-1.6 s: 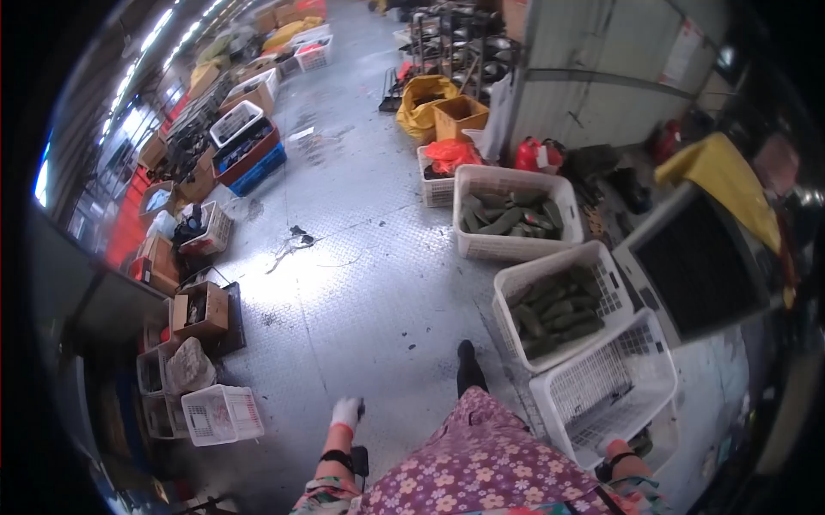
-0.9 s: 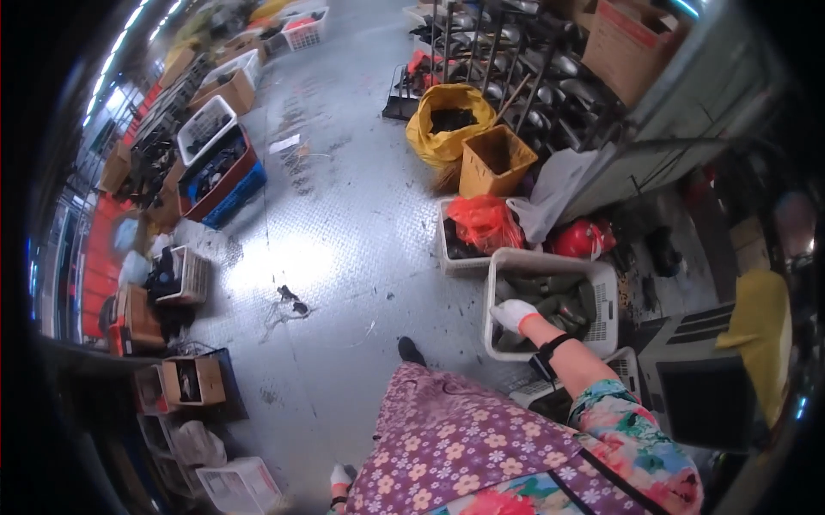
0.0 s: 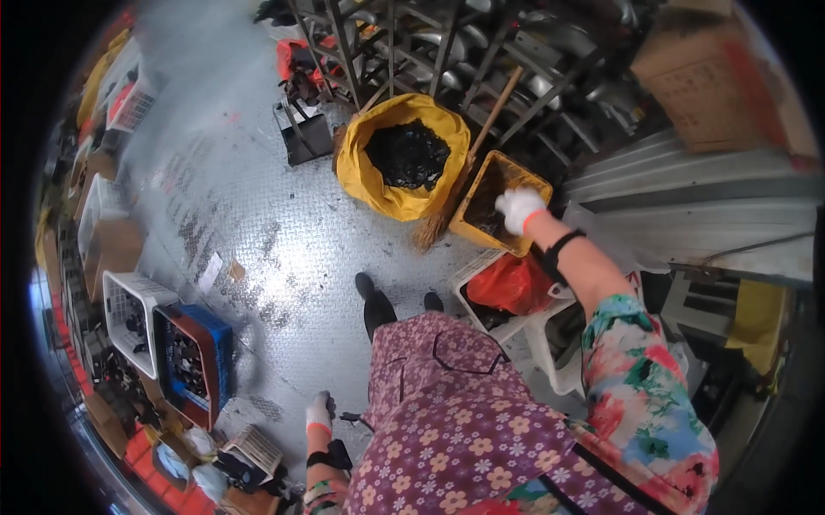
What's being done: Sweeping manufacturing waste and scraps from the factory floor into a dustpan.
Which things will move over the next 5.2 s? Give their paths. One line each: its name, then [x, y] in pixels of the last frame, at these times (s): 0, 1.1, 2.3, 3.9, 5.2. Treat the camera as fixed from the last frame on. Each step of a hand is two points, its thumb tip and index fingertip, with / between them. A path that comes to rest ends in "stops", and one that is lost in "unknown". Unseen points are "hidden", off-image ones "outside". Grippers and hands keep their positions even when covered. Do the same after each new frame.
black long-handled dustpan: [307, 138] [310, 151] [258, 220] [265, 201] [282, 191]
straw broom with wooden handle: [346, 135] [346, 135] [346, 135] [344, 148] [353, 207]
left hand: [324, 391]/[330, 396] [273, 113]/[263, 110] [212, 201]/[211, 213] [236, 185]/[236, 191] [234, 172]/[230, 179]
right hand: [508, 215]/[504, 209] [498, 109]/[496, 106] [487, 128]/[489, 128] [390, 95]/[392, 90] [346, 266]/[365, 262]

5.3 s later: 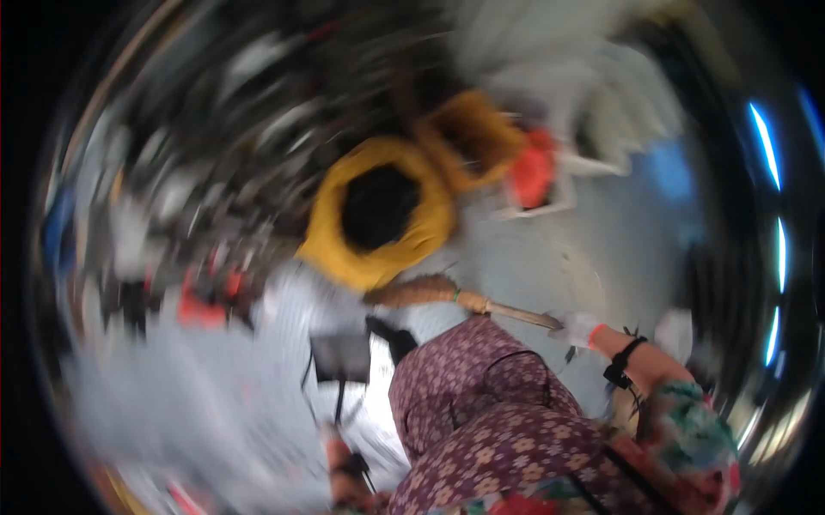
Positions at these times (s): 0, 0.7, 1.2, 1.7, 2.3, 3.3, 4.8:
black long-handled dustpan: [340, 359] [591, 220] [687, 154] [707, 150] [702, 143] [707, 155] [740, 260]
straw broom with wooden handle: [458, 297] [667, 286] [633, 347] [671, 285] [704, 219] [723, 209] [739, 292]
left hand: [322, 387]/[322, 391] [509, 234]/[497, 238] [684, 130]/[678, 130] [705, 114]/[703, 117] [702, 115]/[697, 116] [710, 142]/[708, 142] [744, 243]/[742, 240]
right hand: [548, 332]/[544, 316] [646, 348]/[641, 348] [624, 371]/[619, 377] [668, 303]/[663, 310] [705, 231]/[702, 235] [723, 212]/[722, 215] [738, 282]/[736, 282]

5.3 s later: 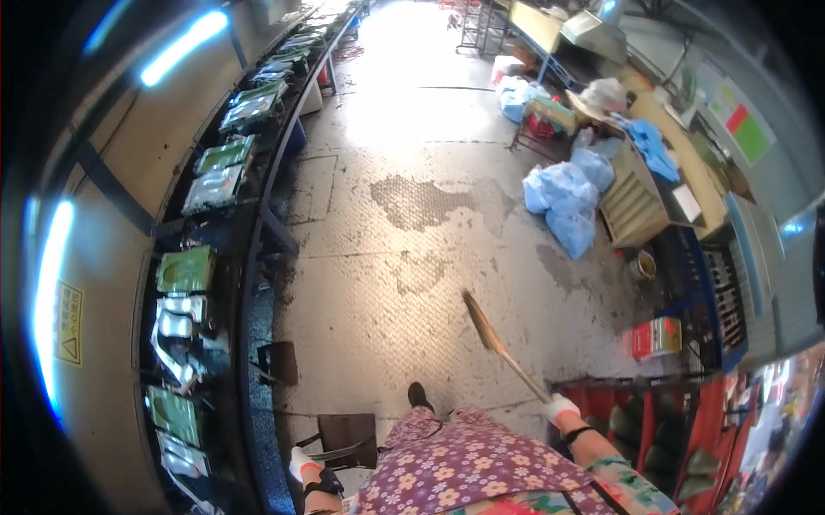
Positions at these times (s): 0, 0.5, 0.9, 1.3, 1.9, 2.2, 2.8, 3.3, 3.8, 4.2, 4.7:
black long-handled dustpan: [347, 440] [332, 308] [326, 224] [338, 189] [356, 145] [362, 130] [335, 93] [347, 79] [356, 68] [355, 67] [368, 69]
straw broom with wooden handle: [496, 342] [510, 256] [379, 132] [352, 137] [369, 67] [341, 84] [354, 57] [372, 50] [379, 60] [385, 39] [350, 52]
left hand: [297, 447]/[303, 454] [292, 338]/[300, 349] [303, 243]/[311, 257] [318, 195]/[322, 200] [344, 129]/[351, 138] [346, 121]/[352, 128] [338, 79]/[342, 83] [340, 64]/[342, 64] [347, 51]/[348, 51] [352, 50]/[355, 49] [363, 55]/[365, 57]
right hand: [541, 409]/[551, 404] [537, 287]/[542, 293] [425, 138]/[427, 139] [378, 121]/[379, 125] [387, 64]/[391, 66] [370, 73]/[374, 76] [373, 52]/[378, 54] [386, 47]/[391, 50] [401, 50]/[404, 52] [400, 35]/[404, 37] [367, 49]/[369, 52]

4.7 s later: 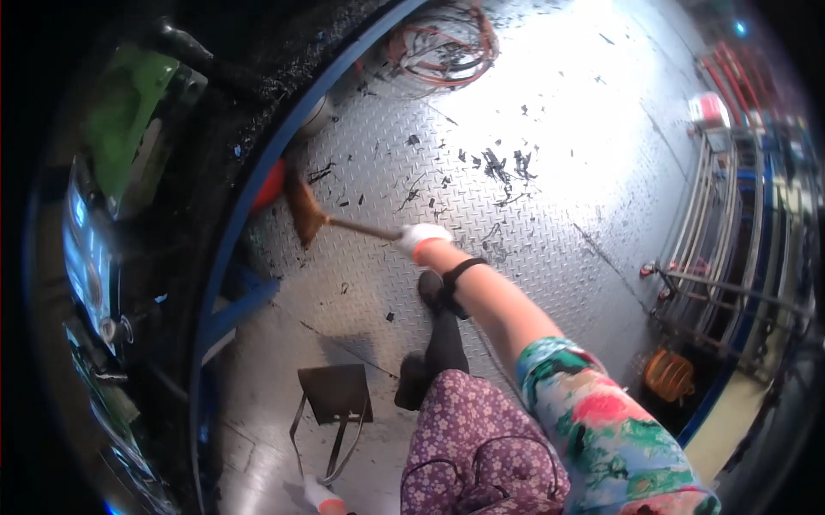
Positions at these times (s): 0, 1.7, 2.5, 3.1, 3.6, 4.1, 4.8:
black long-handled dustpan: [335, 394] [532, 430] [500, 420] [483, 423] [492, 374] [470, 316] [496, 244]
straw broom with wooden handle: [324, 219] [438, 412] [443, 249] [451, 187] [533, 289] [604, 111] [513, 126]
left hand: [306, 476]/[311, 477] [568, 487]/[565, 481] [551, 479]/[556, 477] [526, 497]/[530, 489] [517, 444]/[515, 440] [522, 443]/[511, 439] [509, 301]/[507, 322]
right hand: [398, 244]/[405, 243] [504, 362]/[499, 354] [561, 269]/[561, 258] [538, 206]/[547, 205] [606, 281]/[608, 274] [673, 137]/[674, 138] [575, 133]/[576, 136]

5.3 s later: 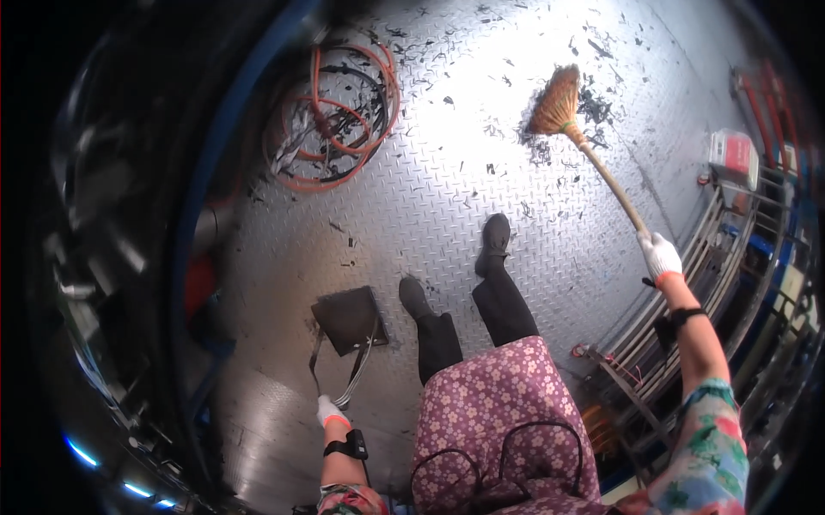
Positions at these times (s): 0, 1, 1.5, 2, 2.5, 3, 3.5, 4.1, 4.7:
black long-handled dustpan: [349, 322] [378, 278] stops
straw broom with wooden handle: [571, 130] [537, 181] [543, 178] [541, 177] [532, 200] [376, 201] [528, 125] [375, 118] [564, 107]
coil of orange, gray and black hoses: [333, 116] [340, 114] [360, 122] [360, 124] [352, 113] [341, 76] [342, 81] [343, 87] [377, 88]
left hand: [323, 393]/[331, 400] [341, 154]/[329, 150] [396, 148]/[373, 137] [396, 177]/[391, 145] [375, 153]/[367, 141] [325, 128]/[321, 117] [307, 118]/[298, 115] [305, 122]/[299, 116] [322, 134]/[311, 123]
right hand: [642, 233]/[648, 242] [587, 286]/[588, 291] [592, 286]/[593, 290] [585, 284]/[587, 287] [599, 298]/[605, 301] [465, 215]/[475, 212] [606, 203]/[613, 214] [461, 157]/[472, 162] [620, 196]/[619, 217]

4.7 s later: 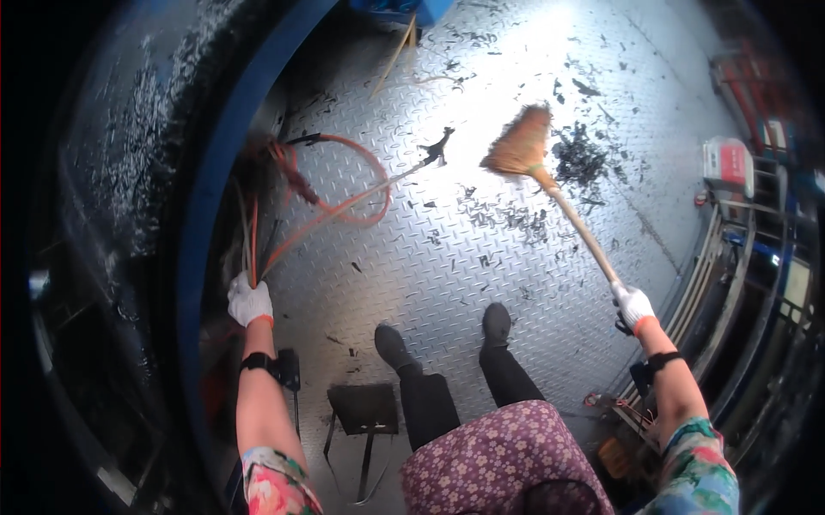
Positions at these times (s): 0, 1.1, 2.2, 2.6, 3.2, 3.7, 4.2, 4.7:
black long-handled dustpan: [363, 411] [363, 411] [371, 402] [373, 394] [434, 290] [421, 246] [461, 195] [495, 87]
straw broom with wooden handle: [540, 174] [457, 190] [383, 358] [581, 193] [631, 195] [506, 68] [613, 28] outside
coil of orange, gray and black hoses: [309, 193] [295, 223] stops
left hand: [260, 282]/[244, 269] [397, 448]/[386, 428] [334, 472]/[349, 463] [365, 462]/[372, 458] [411, 459]/[398, 444] [423, 332]/[422, 329] [491, 250]/[475, 273] [560, 67]/[530, 99]
right hand: [616, 283]/[615, 302] [566, 302]/[575, 303] [483, 350]/[499, 339] [653, 266]/[661, 273] [698, 232]/[700, 231] [622, 132]/[622, 136] [687, 97]/[687, 114] [660, 47]/[666, 65]

